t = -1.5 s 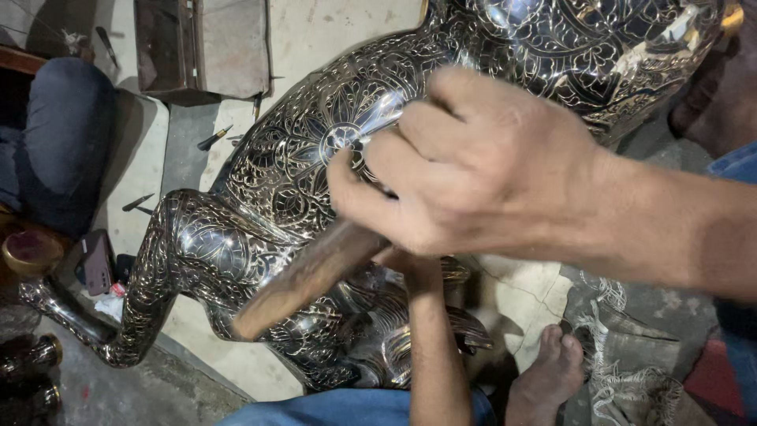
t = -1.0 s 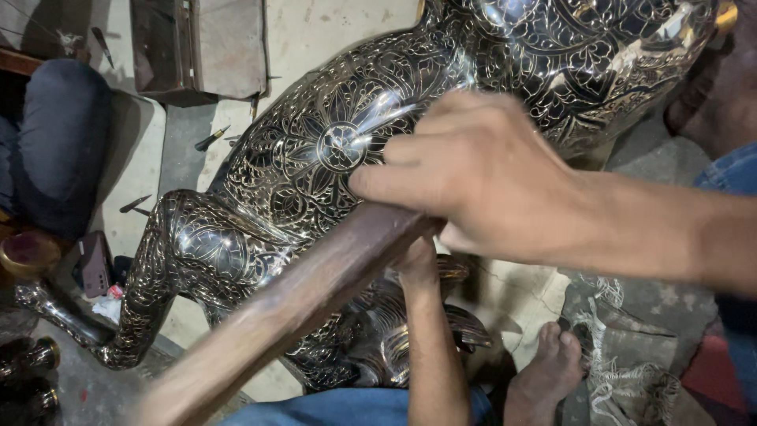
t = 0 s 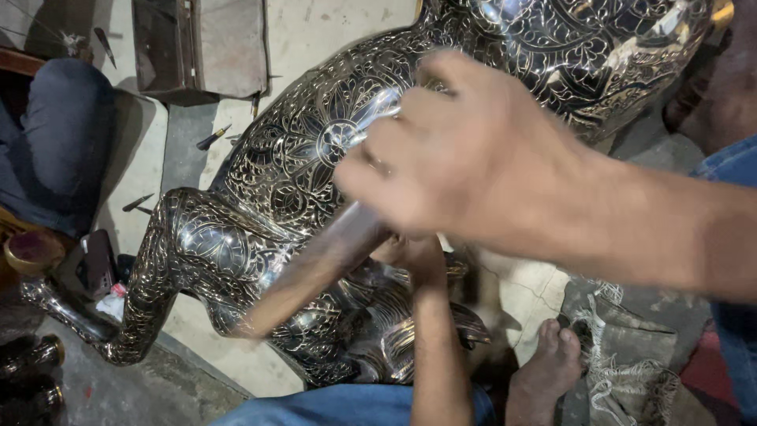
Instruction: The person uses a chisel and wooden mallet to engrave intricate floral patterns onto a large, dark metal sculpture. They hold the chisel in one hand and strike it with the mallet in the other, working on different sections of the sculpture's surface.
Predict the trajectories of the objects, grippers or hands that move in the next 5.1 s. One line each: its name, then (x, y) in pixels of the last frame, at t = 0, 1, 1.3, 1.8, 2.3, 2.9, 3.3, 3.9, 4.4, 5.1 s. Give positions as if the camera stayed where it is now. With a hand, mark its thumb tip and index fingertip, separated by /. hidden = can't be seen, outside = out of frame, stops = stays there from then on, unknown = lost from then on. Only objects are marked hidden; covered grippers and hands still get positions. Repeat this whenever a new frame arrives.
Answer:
wooden stick mallet: (337, 246) (335, 279) (336, 288) (357, 256) (365, 237) (353, 277) (364, 267) (374, 230) (351, 276) (350, 264)
left hand: (426, 178)/(409, 162) (439, 186)/(411, 162) (443, 194)/(405, 168) (424, 186)/(396, 168) (422, 185)/(391, 169) (430, 185)/(395, 172) (435, 184)/(399, 173) (426, 180)/(410, 168) (427, 179)/(410, 170) (423, 174)/(405, 164)
right hand: (384, 172)/(384, 161) (366, 191)/(371, 191) (360, 212)/(366, 217) (379, 177)/(401, 180) (387, 182)/(412, 171) (368, 184)/(390, 185) (386, 194)/(417, 179) (397, 168)/(425, 166) (364, 199)/(404, 182) (380, 194)/(410, 176)

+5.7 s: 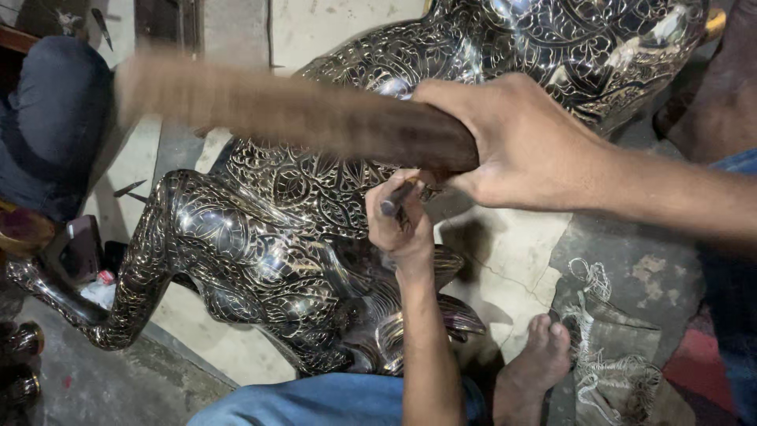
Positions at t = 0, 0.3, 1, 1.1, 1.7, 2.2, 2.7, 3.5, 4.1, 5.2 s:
wooden stick mallet: (313, 116) (351, 224) (360, 245) (392, 212) (389, 215) (388, 210) (364, 220) (400, 204) (367, 220) (374, 184)
metal chisel: (397, 205) hidden hidden hidden hidden hidden hidden hidden hidden (393, 220)
left hand: (408, 166)/(390, 158) (409, 170)/(391, 157) (426, 165)/(403, 145) (428, 164)/(404, 145) (427, 164)/(394, 143) (428, 167)/(400, 142) (423, 154)/(397, 141) (432, 163)/(409, 142) (423, 165)/(400, 142) (390, 167)/(376, 154)
right hand: (442, 175)/(431, 133) (430, 162)/(437, 153) (437, 189)/(416, 168) (427, 154)/(446, 144) (441, 155)/(439, 146) (438, 138)/(446, 128) (450, 167)/(442, 145) (442, 136)/(442, 123) (428, 189)/(424, 150) (470, 158)/(454, 137)

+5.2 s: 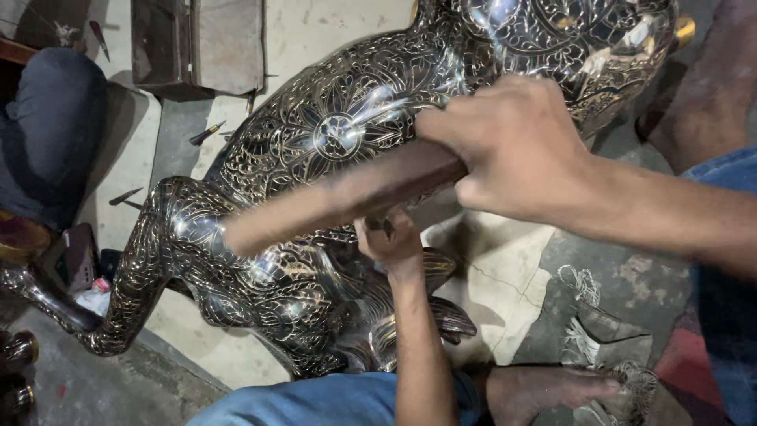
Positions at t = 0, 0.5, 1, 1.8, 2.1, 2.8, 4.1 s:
wooden stick mallet: (367, 189) (359, 258) (365, 240) (382, 227) (350, 259) (377, 225) (641, 140)
metal chisel: (386, 225) hidden hidden hidden hidden hidden (495, 141)
left hand: (382, 173)/(368, 160) (425, 174)/(373, 162) (431, 170)/(423, 168) (424, 174)/(408, 162) (427, 173)/(405, 163) (417, 158)/(406, 140) (457, 161)/(490, 126)
right hand: (460, 163)/(444, 143) (405, 190)/(390, 177) (397, 181)/(415, 163) (407, 162)/(430, 154) (408, 201)/(391, 186) (413, 165)/(417, 155) (561, 209)/(583, 193)

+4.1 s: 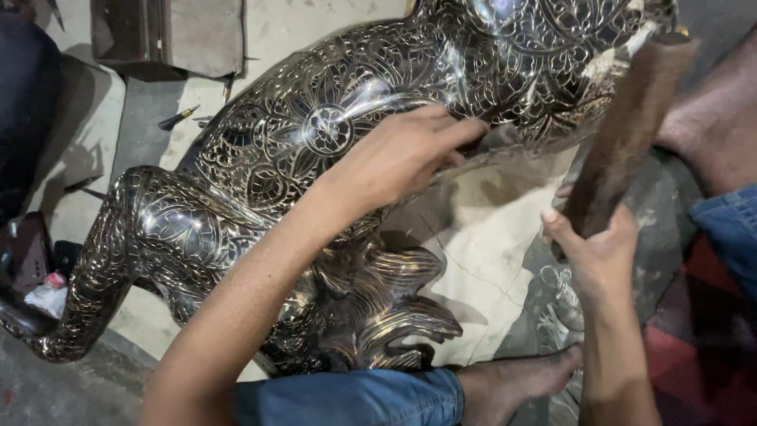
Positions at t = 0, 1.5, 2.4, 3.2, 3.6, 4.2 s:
wooden stick mallet: (621, 144) (560, 143) (576, 162) (707, 168) (697, 165) (696, 137)
metal chisel: (483, 140) (489, 156) hidden (518, 164) stops
left hand: (444, 158)/(478, 124) (454, 164)/(498, 145) (462, 157)/(494, 149) (461, 165)/(507, 145) (468, 162)/(511, 140) (463, 163)/(502, 143)
right hand: (542, 209)/(563, 194) (565, 167)/(585, 148) (590, 169)/(607, 150) (608, 161)/(645, 145) (612, 172)/(651, 154) (619, 168)/(648, 144)

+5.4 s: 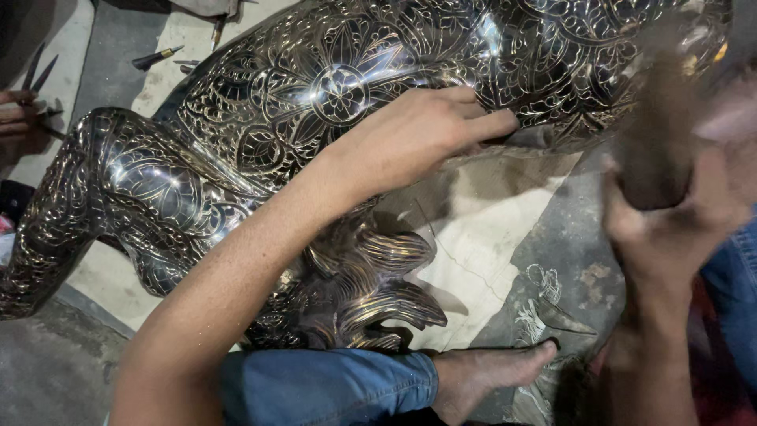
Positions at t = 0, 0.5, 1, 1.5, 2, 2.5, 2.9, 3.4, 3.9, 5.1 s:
wooden stick mallet: (658, 136) (697, 168) (593, 158) (687, 163) (563, 155) (634, 157) (616, 168) (688, 195) (556, 156) (546, 160)
metal chisel: (518, 137) (511, 145) (507, 147) (508, 146) (505, 147) (503, 147) (501, 148) (502, 149) hidden hidden
left hand: (475, 149)/(514, 115) (460, 144)/(510, 121) (461, 150)/(508, 124) (452, 146)/(507, 122) (465, 145)/(510, 122) (453, 145)/(504, 122) (452, 147)/(502, 125) (457, 150)/(501, 125) (455, 158)/(489, 127) (459, 154)/(480, 129)
right hand: (620, 167)/(650, 158) (601, 164)/(635, 151) (586, 185)/(613, 159) (573, 188)/(606, 165) (576, 191)/(596, 159) (579, 184)/(604, 158) (567, 180)/(599, 159) (590, 174)/(631, 161) (571, 185)/(592, 160) (566, 178)/(576, 154)

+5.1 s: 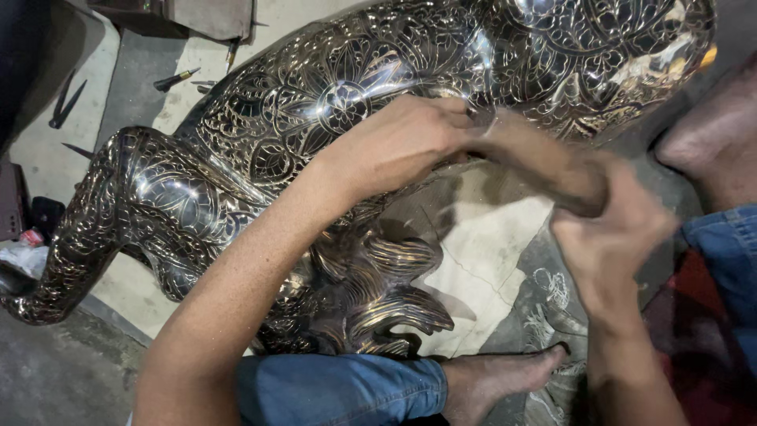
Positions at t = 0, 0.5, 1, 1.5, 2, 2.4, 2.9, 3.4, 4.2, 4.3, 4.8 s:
wooden stick mallet: (550, 166) (605, 145) (677, 152) (659, 165) (552, 151) (544, 161) (560, 156) (594, 155) (537, 168) (612, 169) (671, 161)
left hand: (463, 163)/(483, 138) (454, 150)/(499, 131) (459, 152)/(497, 134) (456, 151)/(498, 130) (460, 164)/(491, 129) (457, 149)/(497, 129) (459, 172)/(486, 132) (444, 149)/(487, 131) (445, 150)/(489, 133) (443, 152)/(484, 134) (448, 158)/(487, 135)
right hand: (571, 183)/(579, 160) (561, 183)/(596, 165) (554, 176)/(591, 141) (562, 171)/(591, 156) (572, 180)/(590, 157) (562, 194)/(577, 162) (569, 179)/(589, 154) (544, 186)/(577, 171) (553, 192)/(566, 180) (542, 184)/(570, 185) (545, 183)/(574, 176)

